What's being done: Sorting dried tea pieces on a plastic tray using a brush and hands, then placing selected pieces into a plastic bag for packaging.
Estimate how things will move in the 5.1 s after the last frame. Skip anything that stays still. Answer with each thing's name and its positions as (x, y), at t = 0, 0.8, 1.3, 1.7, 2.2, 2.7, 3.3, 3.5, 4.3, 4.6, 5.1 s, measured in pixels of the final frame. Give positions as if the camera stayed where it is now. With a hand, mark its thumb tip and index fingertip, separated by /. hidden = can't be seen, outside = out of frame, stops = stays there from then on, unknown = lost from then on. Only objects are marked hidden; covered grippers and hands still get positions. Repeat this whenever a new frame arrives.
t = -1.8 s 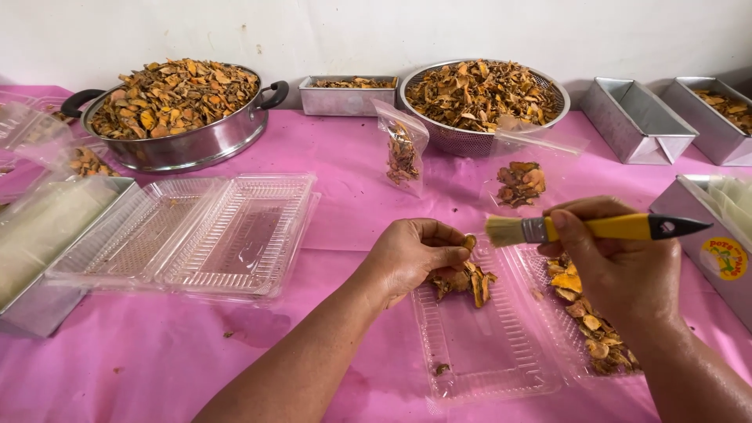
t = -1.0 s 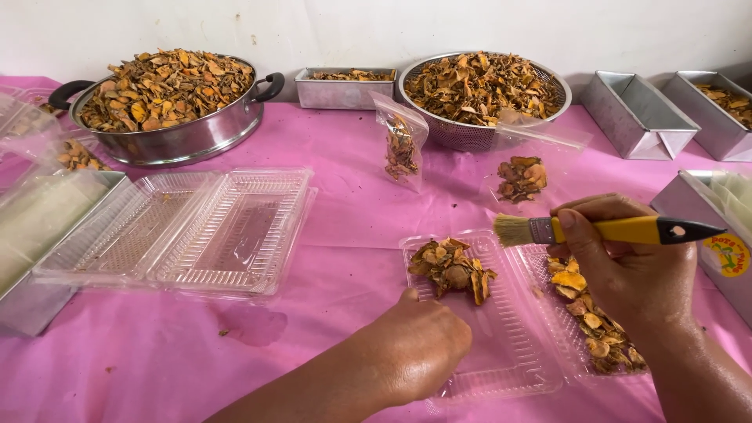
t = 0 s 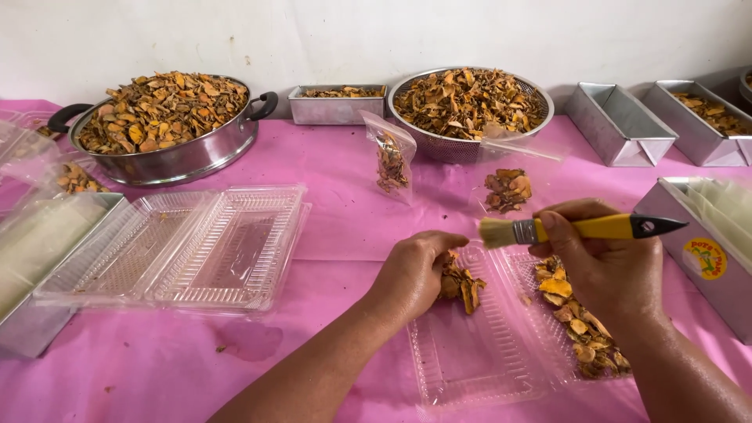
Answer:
yellow-handled brush: (578, 229) (593, 227) (648, 302) stops
clear plastic clamshell tray: (517, 322) (506, 342) (508, 349) (494, 349) stops
clear zip bag: hidden hidden hidden hidden (696, 159) (471, 249) (432, 241) (453, 246) (461, 234) (456, 235) (473, 245)
small heap of dried tea pieces: (458, 283) (422, 318) (426, 335) (426, 335) (426, 335) (426, 335) (426, 335) (426, 335) (426, 335) (426, 335) hidden
left hand: (437, 269)/(467, 241) (366, 297)/(376, 297) (386, 278)/(383, 264) (389, 282)/(390, 279) (448, 259)/(441, 179) (520, 325)/(499, 233) (500, 313)/(503, 214) (482, 293)/(483, 207) (498, 303)/(467, 205) (492, 291)/(464, 202) (475, 263)/(528, 243)
right hand: (546, 219)/(542, 215) (558, 234)/(556, 222) (688, 274)/(662, 249) outside outside (540, 224)/(515, 200) (505, 215)/(487, 197) (514, 211)/(484, 192) (508, 236)/(498, 264) (489, 239)/(495, 213) (498, 247)/(501, 210)

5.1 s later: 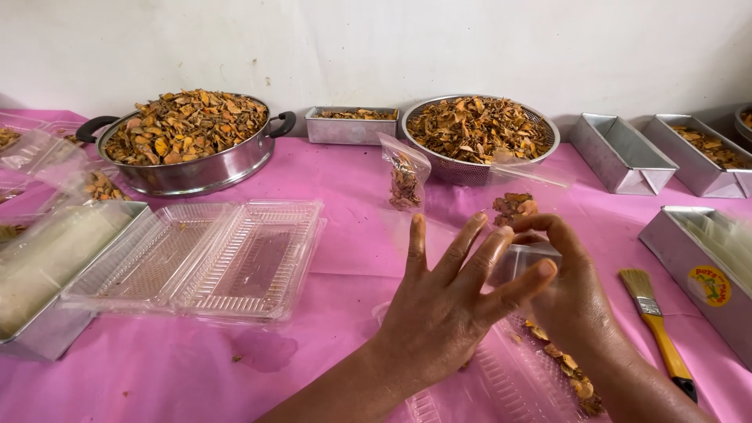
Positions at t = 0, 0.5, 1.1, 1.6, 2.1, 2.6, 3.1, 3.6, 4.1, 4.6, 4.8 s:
clear zip bag: (488, 268) (493, 265) (460, 305) (456, 309) (375, 267) (382, 270) (433, 279) (385, 207) (423, 247) (437, 268) (436, 271)
small heap of dried tea pieces: hidden hidden hidden hidden (429, 342) (444, 357) (444, 357) (426, 342) (471, 314) (475, 263) (449, 290)
left hand: (491, 285)/(547, 268) (465, 282)/(515, 236) (506, 359)/(538, 256) (508, 380)/(526, 250) (427, 306)/(444, 214) (420, 322)/(443, 224) (479, 336)/(471, 209) (379, 215)/(308, 119) (450, 301)/(432, 179) (469, 333)/(463, 200) (475, 334)/(462, 200)
right hand: (511, 270)/(514, 234) (502, 261)/(515, 237) (481, 272)/(464, 239) (474, 281)/(450, 262) (446, 363)/(416, 323) (472, 329)/(460, 326) (490, 271)/(470, 251) (463, 387)/(416, 346) (481, 340)/(463, 313) (479, 281)/(480, 242) (483, 286)/(482, 243)

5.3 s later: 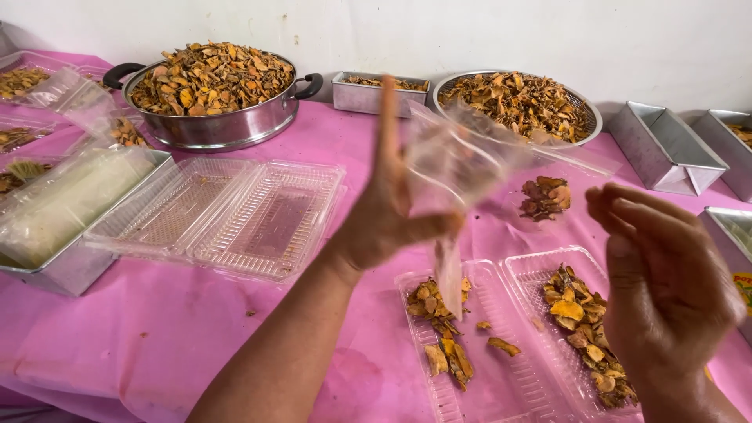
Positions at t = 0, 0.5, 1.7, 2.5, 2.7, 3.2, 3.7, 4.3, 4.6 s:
clear zip bag: (452, 188) (439, 216) (440, 211) (432, 213) (433, 215) (456, 223) (455, 223) (424, 212) (422, 221)
small heap of dried tea pieces: (464, 246) (444, 231) (462, 242) hidden hidden hidden hidden hidden (359, 209)
left hand: (456, 221)/(385, 79) (393, 168)/(374, 96) (392, 193)/(440, 117) (455, 268)/(457, 148) (456, 269)/(460, 161) (478, 282)/(475, 161) (486, 276)/(472, 147) (455, 268)/(454, 149) (453, 272)/(458, 163)
right hand: (613, 233)/(614, 208) (509, 274)/(504, 253) (512, 261)/(499, 243) (458, 334)/(444, 333) (457, 321)/(445, 320) (513, 234)/(507, 202) (495, 230)/(485, 220) (466, 348)/(421, 312) (463, 325)/(453, 328)

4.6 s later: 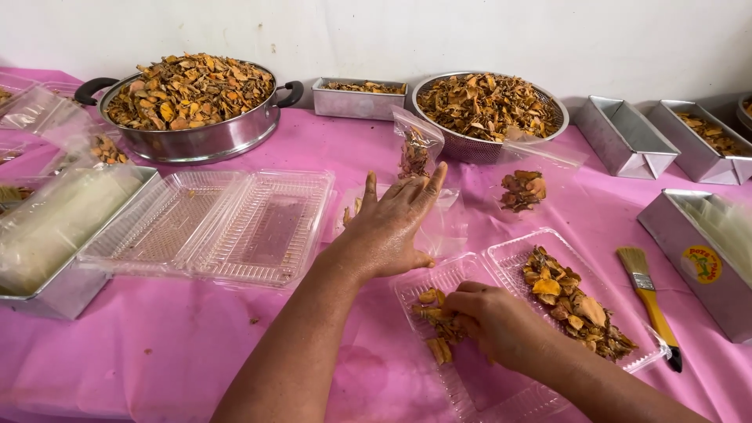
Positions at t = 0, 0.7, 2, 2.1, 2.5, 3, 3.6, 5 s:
clear zip bag: (411, 221) (440, 225) (448, 226) (451, 214) (400, 173) (418, 179) (461, 218) (430, 186)
small heap of dried tea pieces: (353, 214) hidden hidden (447, 231) (417, 217) (415, 236) hidden (423, 244)
left hand: (443, 267)/(441, 164) (467, 272)/(448, 151) (468, 279)/(449, 156) (470, 258)/(435, 134) (389, 174)/(353, 93) (424, 210)/(372, 93) (483, 271)/(449, 136) (444, 214)/(375, 105)
right hand: (455, 316)/(446, 320) (513, 224)/(493, 215) (472, 224)/(458, 210) (500, 212)/(487, 194) (482, 351)/(454, 329) (475, 332)/(468, 334) (489, 214)/(479, 192) (472, 298)/(463, 293)

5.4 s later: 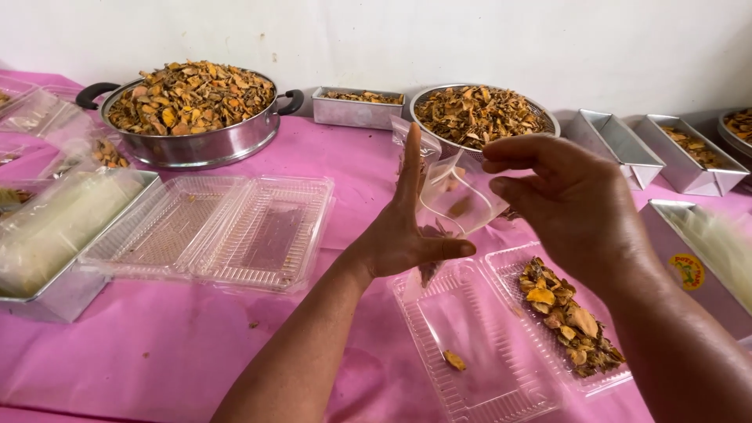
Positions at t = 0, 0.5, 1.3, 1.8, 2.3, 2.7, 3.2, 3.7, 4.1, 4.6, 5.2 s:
clear zip bag: (452, 209) (433, 193) (454, 205) (460, 206) (502, 222) (498, 245) (500, 259) (495, 272) (495, 268) (494, 260) (481, 252)
small heap of dried tea pieces: (430, 264) (429, 251) (435, 261) (452, 270) (489, 260) (495, 269) (496, 284) (489, 294) (487, 285) (488, 283) (467, 279)
left hand: (471, 246)/(413, 128) (444, 221)/(375, 111) (469, 244)/(406, 124) (479, 238)/(398, 132) (472, 212)/(447, 150) (471, 217)/(477, 213) (480, 224)/(482, 227) (495, 242)/(493, 231) (486, 234)/(489, 225) (476, 222)/(484, 216) (458, 204)/(461, 200)
right hand: (491, 186)/(485, 149) (454, 379)/(436, 369) (512, 169)/(500, 142) (495, 220)/(519, 143) (515, 239)/(511, 230) (532, 218)/(511, 221) (524, 223)/(512, 224) (501, 241)/(498, 237) (507, 242)/(504, 232) (521, 232)/(505, 225) (521, 228)/(515, 222)

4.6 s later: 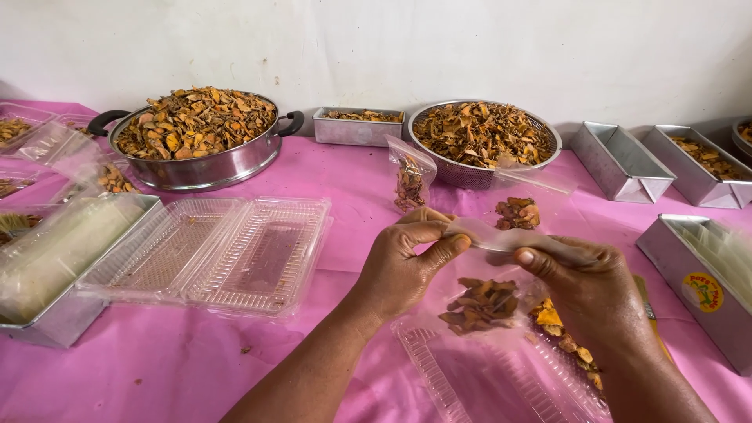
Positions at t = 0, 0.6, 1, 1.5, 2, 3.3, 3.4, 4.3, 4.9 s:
clear zip bag: (488, 282) (475, 273) (471, 281) (469, 270) (483, 251) (439, 284) (428, 283) (438, 311) (440, 316)
small heap of dried tea pieces: (482, 305) (461, 301) (458, 308) (458, 298) (465, 276) (449, 251) (441, 255) (459, 293) (461, 302)
left hand: (467, 243)/(476, 236) (449, 224)/(453, 220) (459, 237)/(460, 233) (445, 223)/(455, 221) (440, 219)/(451, 219) (457, 253)/(453, 246) (457, 255)/(455, 248) (472, 261)/(491, 253) (476, 271)/(483, 268)
right hand: (515, 252)/(499, 245) (516, 248)/(509, 241) (513, 252)/(504, 252) (521, 246)/(507, 239) (546, 236)/(533, 221) (473, 262)/(472, 252) (480, 273)/(468, 263) (476, 283)/(475, 241) (488, 271)/(487, 264)

